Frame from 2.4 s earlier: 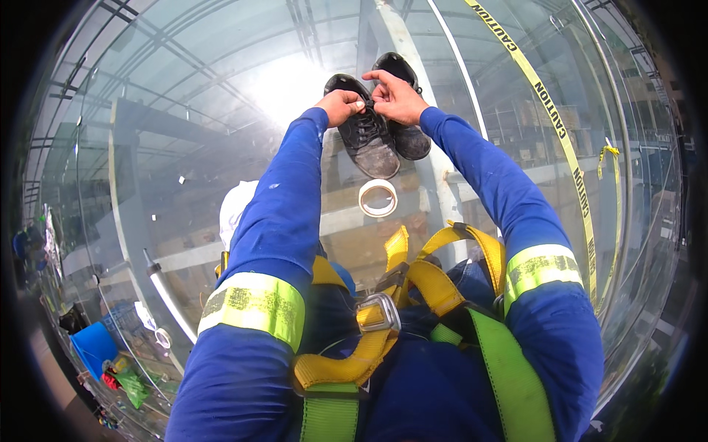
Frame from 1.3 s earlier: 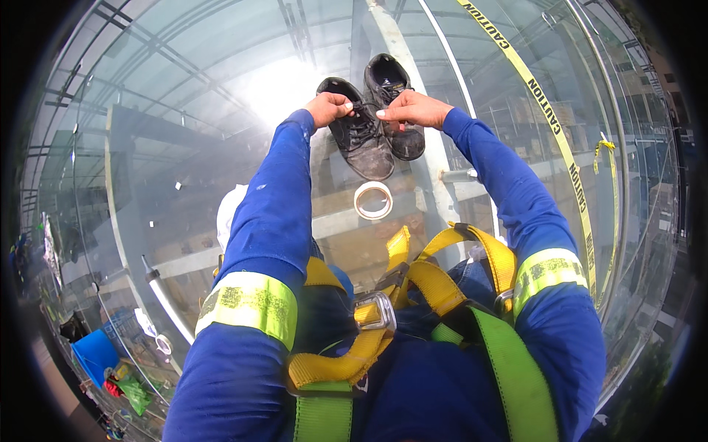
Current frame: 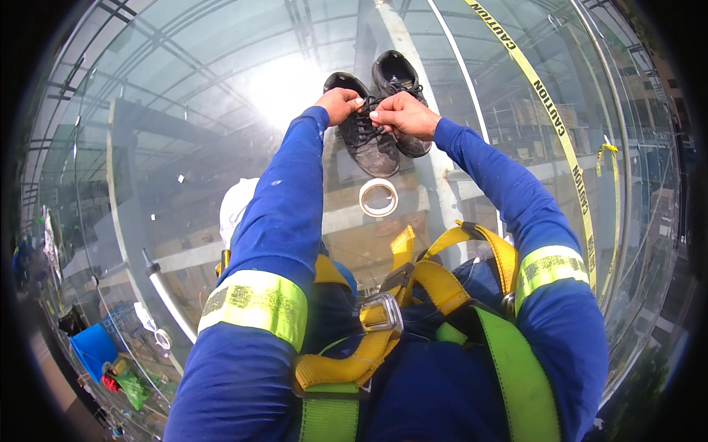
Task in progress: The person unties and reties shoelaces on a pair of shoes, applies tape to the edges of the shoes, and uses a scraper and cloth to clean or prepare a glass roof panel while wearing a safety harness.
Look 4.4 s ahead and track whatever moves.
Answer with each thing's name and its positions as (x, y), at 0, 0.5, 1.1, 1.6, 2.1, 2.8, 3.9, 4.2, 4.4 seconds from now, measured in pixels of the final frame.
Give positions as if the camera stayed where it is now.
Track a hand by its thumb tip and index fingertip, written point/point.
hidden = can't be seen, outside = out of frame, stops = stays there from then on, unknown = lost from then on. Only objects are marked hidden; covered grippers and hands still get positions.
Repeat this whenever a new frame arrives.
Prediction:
left hand: (363, 101)/(360, 109) (374, 108)/(378, 99) (375, 112)/(375, 99) (374, 108)/(371, 106) (359, 102)/(353, 101) (360, 97)/(355, 75) (377, 103)/(375, 95) (373, 101)/(372, 96) (379, 95)/(372, 97)
right hand: (370, 115)/(375, 126) (384, 104)/(383, 105) (390, 96)/(390, 99) (393, 95)/(395, 95) (388, 111)/(398, 122) (391, 95)/(392, 80) (394, 80)/(399, 83) (420, 65)/(415, 79) (385, 114)/(380, 96)

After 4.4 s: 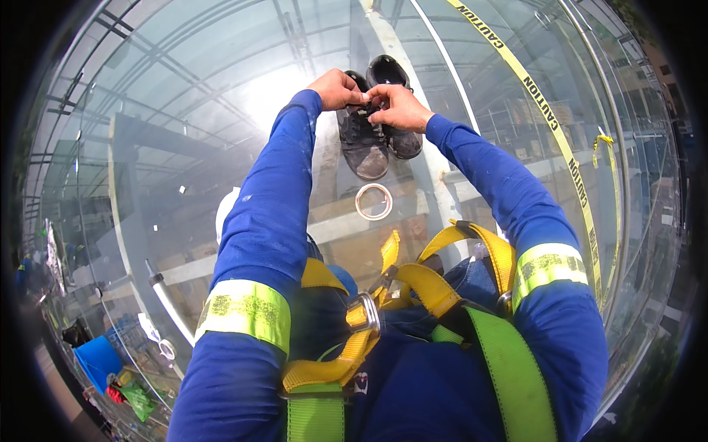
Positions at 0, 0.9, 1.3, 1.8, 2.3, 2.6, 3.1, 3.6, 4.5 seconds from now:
black lace-up shoe: (361, 129) (359, 127) (359, 127) (346, 133) (358, 144) (358, 145) (342, 140) stops
left hand: (365, 99)/(360, 101) (335, 92)/(332, 92) (326, 89)/(349, 78) (326, 125)/(326, 110) (356, 162)/(342, 170) (356, 143)/(335, 133) (331, 127)/(338, 117) (324, 147)/(325, 141) (316, 123)/(313, 131)
right hand: (373, 117)/(367, 100) (366, 115)/(370, 105) (420, 93)/(413, 95) (364, 128)/(355, 97) (359, 126)/(364, 110) (361, 132)/(361, 127) (344, 128)/(340, 120) (345, 138)/(344, 136) (351, 122)/(361, 129)

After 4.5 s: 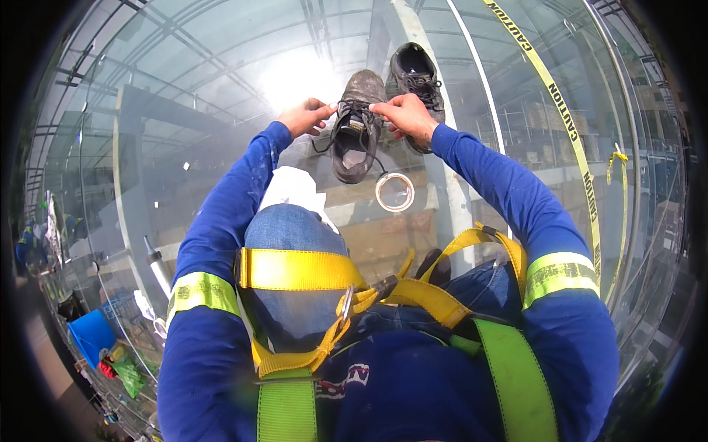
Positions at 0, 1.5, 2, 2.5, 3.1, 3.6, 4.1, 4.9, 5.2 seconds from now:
left hand: (337, 106)/(331, 114) (347, 115)/(348, 110) (342, 112)/(344, 108) (337, 103)/(343, 100) (344, 88)/(347, 89) (349, 93)/(345, 95) (350, 99)/(345, 86) (355, 99)/(348, 93) (341, 93)/(327, 79)
right hand: (374, 108)/(383, 116) (370, 120)/(376, 120) (383, 124)/(379, 116) (381, 83)/(377, 83) (375, 91)/(375, 91) (374, 96)/(374, 95) (366, 110)/(379, 92) (359, 108)/(364, 90) (364, 88)/(372, 95)

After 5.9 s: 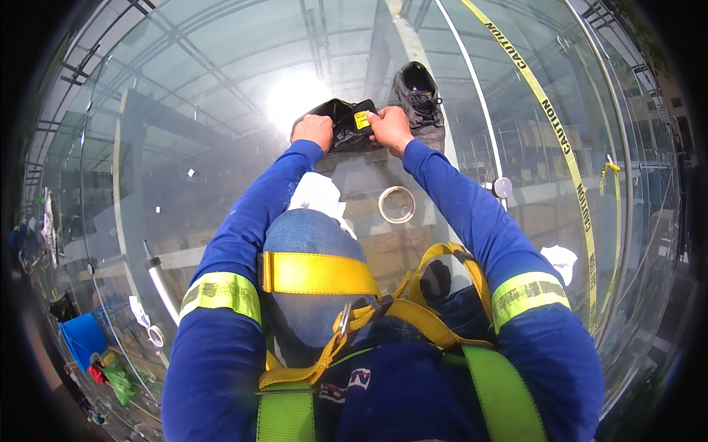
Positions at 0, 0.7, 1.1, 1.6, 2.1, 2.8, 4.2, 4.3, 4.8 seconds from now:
black lace-up shoe: (352, 126) (354, 122) (365, 111) (358, 101) (365, 97) stops
dark gray insole: hidden (296, 10) (300, 75) (298, 94) (311, 88) stops
left hand: (323, 129)/(325, 130) (273, 5)/(260, 4) (294, 77)/(278, 72) (291, 106)/(277, 102) (406, 85)/(401, 82) (426, 104)/(422, 97) (416, 103)/(415, 97) (417, 103)/(416, 97) (421, 97)/(420, 92)
right hand: (368, 120)/(374, 121) (369, 110)/(370, 98) (371, 108)/(379, 92) (375, 88)/(386, 79) (439, 101)/(431, 88) (434, 84)/(432, 90) (426, 100)/(421, 93) (426, 101)/(422, 93) (424, 95)/(421, 81)

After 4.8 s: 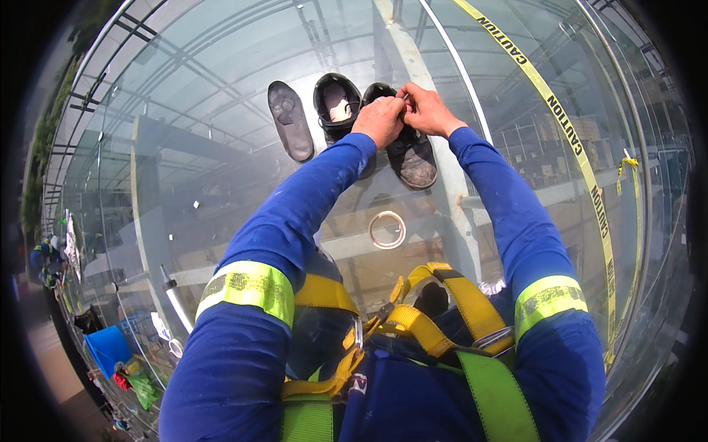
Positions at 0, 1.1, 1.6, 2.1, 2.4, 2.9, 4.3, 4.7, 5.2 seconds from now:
black lace-up shoe: (404, 138) (410, 136) (412, 138) (409, 138) (402, 139) (437, 165) (423, 171) (423, 170) (431, 174)
left hand: (403, 116)/(402, 110) (399, 114)/(397, 97) (396, 108)/(395, 105) (395, 119)/(395, 96) (398, 121)/(395, 116) (431, 134)/(431, 136) (362, 135)/(363, 132) (397, 160)/(399, 154) (391, 159)/(394, 135)
right hand: (407, 113)/(403, 98) (413, 103)/(413, 88) (449, 96)/(445, 96) (405, 120)/(402, 110) (417, 80)/(418, 80) (452, 41)/(450, 44) (413, 174)/(415, 156) (411, 175)/(411, 163) (423, 161)/(424, 160)

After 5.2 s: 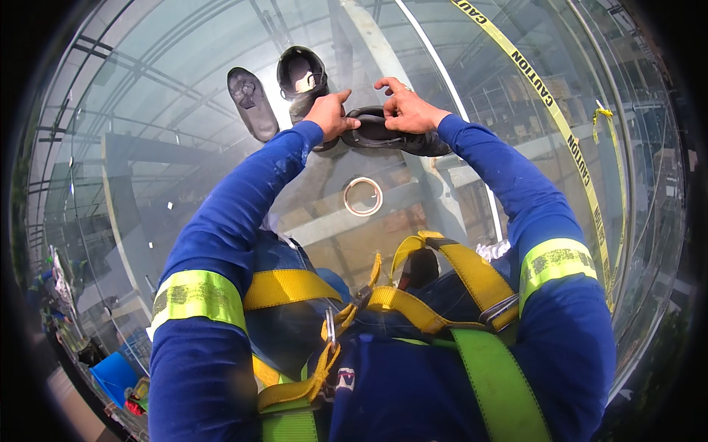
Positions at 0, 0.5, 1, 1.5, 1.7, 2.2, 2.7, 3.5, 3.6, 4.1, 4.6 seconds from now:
black lace-up shoe: (398, 131) (392, 132) (329, 138) (329, 138) (329, 138) (395, 131) (428, 124) (450, 131) (455, 131) (430, 123) (433, 120)
dark gray insole: hidden hidden (222, 79) (226, 118) (222, 124) stops
left hand: (356, 124)/(357, 101) (352, 129)/(356, 102) (198, 88)/(219, 78) (257, 132)/(233, 122) unknown
right hand: (390, 122)/(390, 121) (378, 111)/(383, 106) (245, 89)/(227, 89) (370, 104)/(361, 95) (340, 106)/(324, 90) (395, 127)/(414, 117) (439, 112)/(434, 93) (449, 103)/(438, 94) (472, 123)/(445, 114) (430, 102)/(437, 105) (434, 87)/(436, 95)

